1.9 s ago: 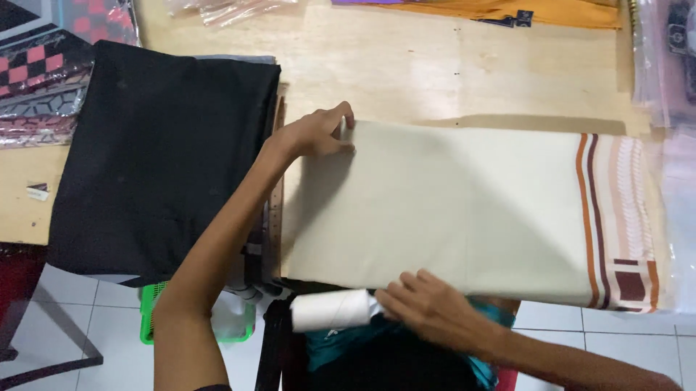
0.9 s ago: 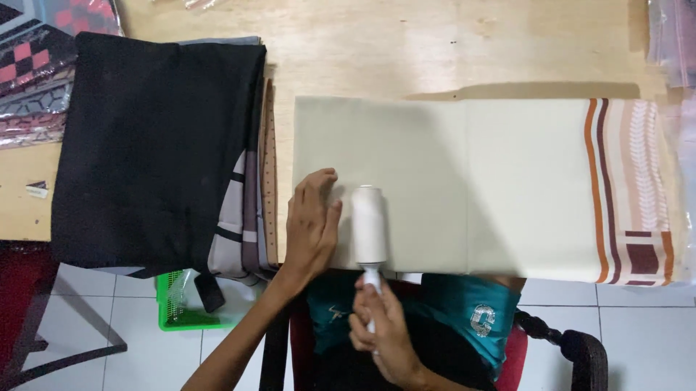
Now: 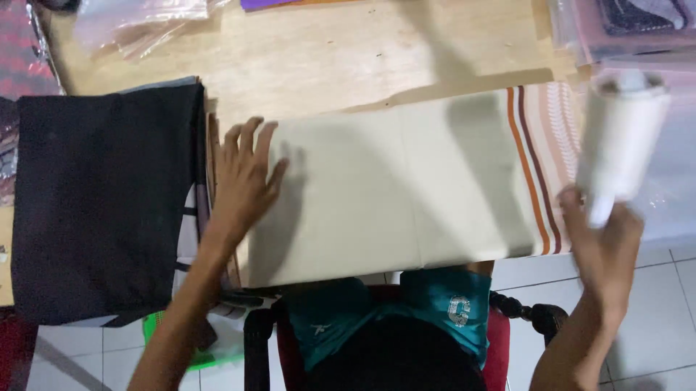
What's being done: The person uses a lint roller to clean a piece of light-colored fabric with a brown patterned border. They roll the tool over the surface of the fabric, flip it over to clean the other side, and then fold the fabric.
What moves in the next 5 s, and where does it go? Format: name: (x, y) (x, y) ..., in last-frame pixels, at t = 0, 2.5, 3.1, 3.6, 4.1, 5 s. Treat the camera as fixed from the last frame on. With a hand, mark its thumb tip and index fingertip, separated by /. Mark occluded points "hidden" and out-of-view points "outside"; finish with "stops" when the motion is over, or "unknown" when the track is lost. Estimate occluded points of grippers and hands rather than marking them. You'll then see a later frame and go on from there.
white lint roller: (618, 147) outside (519, 106) (615, 197) (649, 196) (643, 183)
cream fabric with brown patterned border: (411, 182) (400, 102) (393, 145) (400, 154) (399, 149) (388, 133)
left hand: (286, 162)/(275, 129) (263, 48)/(233, 11) (277, 171)/(267, 139) (292, 262)/(274, 239) (276, 267)/(268, 251) (252, 265)/(242, 249)
right hand: (566, 194)/(557, 205) outside (522, 138)/(528, 148) (585, 236)/(589, 233) (594, 235)/(602, 227) (596, 232)/(598, 251)

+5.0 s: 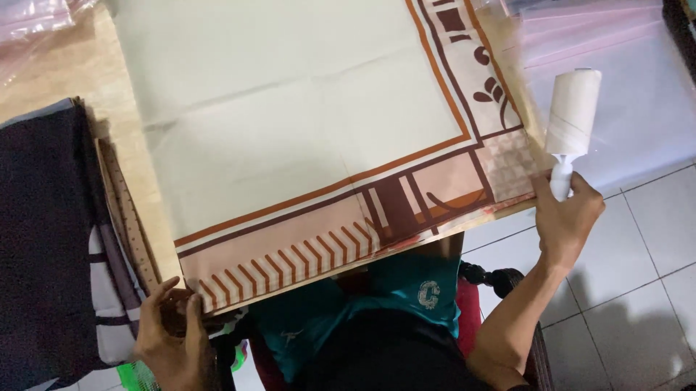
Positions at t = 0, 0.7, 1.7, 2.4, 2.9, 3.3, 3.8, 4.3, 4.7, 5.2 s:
white lint roller: (572, 123) (583, 134) (581, 137) (576, 145) (515, 119) (521, 142) (399, 201) (538, 133) (382, 112) (535, 43)
cream fabric with brown patterned border: (315, 119) (316, 126) (321, 128) (324, 121) (319, 93) stops
left hand: (192, 296)/(175, 281) (200, 289)/(181, 279) (219, 301)/(213, 293) (209, 308)/(204, 302) (326, 249)/(293, 199) (337, 255)/(299, 195) (409, 226)/(364, 160) (404, 227)/(370, 161) (345, 117)/(313, 57) (342, 121)/(311, 60)
right hand: (539, 181)/(544, 199) (546, 183)/(543, 186) (545, 188)/(548, 198) (545, 198)/(546, 206) (511, 166)/(520, 167) (507, 189)/(518, 170) (424, 248)/(429, 240) (524, 196)/(547, 180) (400, 156)/(409, 140) (525, 96)/(540, 82)

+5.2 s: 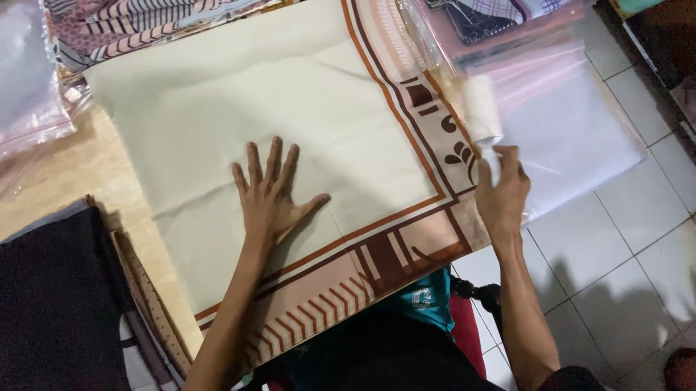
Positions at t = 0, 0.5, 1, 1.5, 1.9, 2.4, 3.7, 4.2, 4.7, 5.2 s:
white lint roller: (484, 119) (467, 134) (338, 186) (459, 126) (360, 198) (361, 196) (358, 211) (479, 163) (383, 248) (427, 226)
left hand: (329, 198)/(296, 145) (327, 197)/(295, 145) (329, 201)/(295, 146) (328, 203)/(293, 146) (324, 205)/(296, 150) (324, 203)/(293, 150) (327, 212)/(298, 155) (323, 209)/(295, 155) (349, 249)/(314, 190) (374, 298)/(337, 239)
right hand: (481, 163)/(491, 150) (469, 176)/(476, 161) (354, 223)/(359, 209) (459, 169)/(469, 157) (380, 233)/(390, 219) (366, 233)/(386, 215) (375, 248)/(387, 236) (478, 203)/(482, 211) (398, 296)/(406, 280) (437, 269)/(450, 251)

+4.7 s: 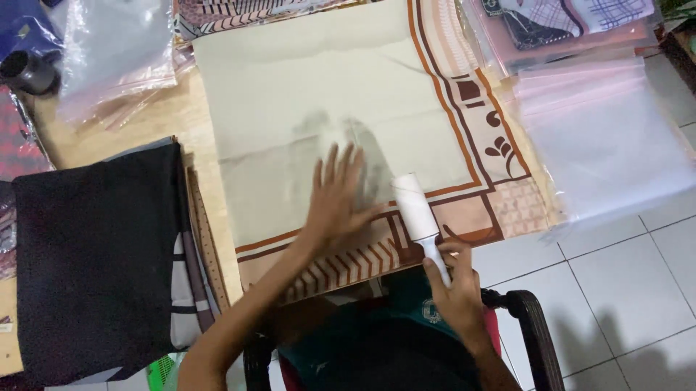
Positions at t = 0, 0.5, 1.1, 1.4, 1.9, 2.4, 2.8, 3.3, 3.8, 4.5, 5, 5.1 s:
white lint roller: (418, 216) (464, 208) (448, 223) (549, 204) (533, 206) (422, 184) (280, 239) (248, 142) (249, 176) (262, 315) (300, 267) (309, 263)
left hand: (387, 206)/(363, 150) (403, 259)/(377, 194) (405, 275)/(400, 224) (404, 280)/(406, 230) (404, 279)/(407, 231) (384, 294)/(374, 243) (322, 303)/(300, 262) (320, 320)/(294, 264) (251, 134)/(261, 129) (237, 142)/(238, 129) (260, 246)/(258, 220) (274, 246)/(266, 219)
right hand: (426, 263)/(436, 251) (469, 250)/(485, 236) (466, 271)/(475, 256) (533, 255)/(554, 247) (526, 253)/(544, 245) (441, 233)/(448, 210) (324, 226)/(308, 218) (288, 147)/(279, 137) (288, 178)/(282, 170) (323, 318)/(308, 300) (317, 313)/(311, 312) (324, 309)/(316, 317)

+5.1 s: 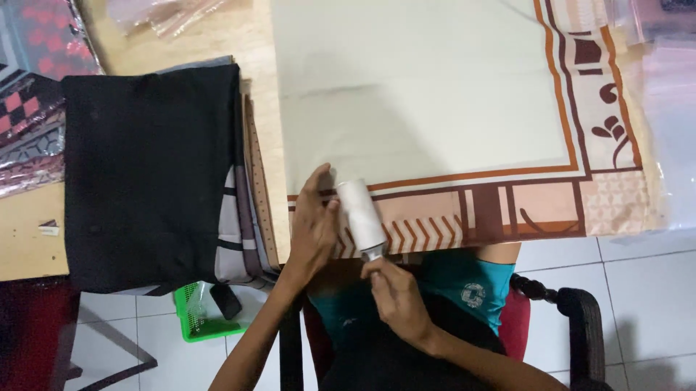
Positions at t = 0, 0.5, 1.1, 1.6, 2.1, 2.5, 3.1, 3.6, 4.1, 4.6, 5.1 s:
white lint roller: (363, 223) (516, 215) (549, 206) (613, 213) (639, 202) (341, 175) (298, 185) (353, 171) (452, 159) (429, 165) (553, 152)
left hand: (335, 200)/(327, 168) (363, 209)/(353, 167) (367, 214)/(357, 170) (367, 215)/(355, 168) (352, 206)/(329, 163) (267, 161)/(258, 134) (255, 185)/(258, 155) (307, 173)/(296, 138) (337, 179)/(306, 144) (361, 167)/(332, 122) (363, 170)/(328, 122)
right hand: (374, 274)/(363, 280) (501, 268)/(485, 264) (540, 266)/(528, 258) (587, 283)/(576, 265) (591, 253)/(575, 244) (343, 239)/(332, 229) (303, 231)/(294, 219) (352, 222)/(343, 215) (446, 207)/(432, 206) (435, 210)/(422, 206) (537, 207)/(527, 197)

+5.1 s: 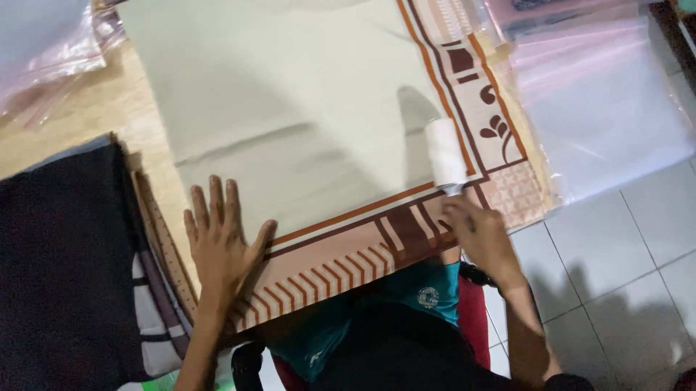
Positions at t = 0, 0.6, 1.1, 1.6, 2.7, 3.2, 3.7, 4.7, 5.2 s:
white lint roller: (448, 163) (449, 148) (434, 119) (455, 110) (497, 85) (220, 176) (263, 297) (307, 229) (348, 189)
left hand: (276, 222)/(230, 181) (288, 215)/(238, 163) (298, 192)/(266, 131) (299, 191)/(267, 130) (249, 159)/(221, 115) (209, 120)/(220, 100) (207, 124)/(216, 94) (217, 149)/(222, 117) (229, 138)/(224, 109)
right hand: (447, 216)/(437, 208) (454, 205)/(476, 177) (436, 169)/(447, 152) (455, 167)/(468, 149) (497, 145)/(513, 124) (268, 175)/(255, 160) (310, 281)/(290, 273) (347, 220)/(342, 211) (397, 188)/(405, 195)

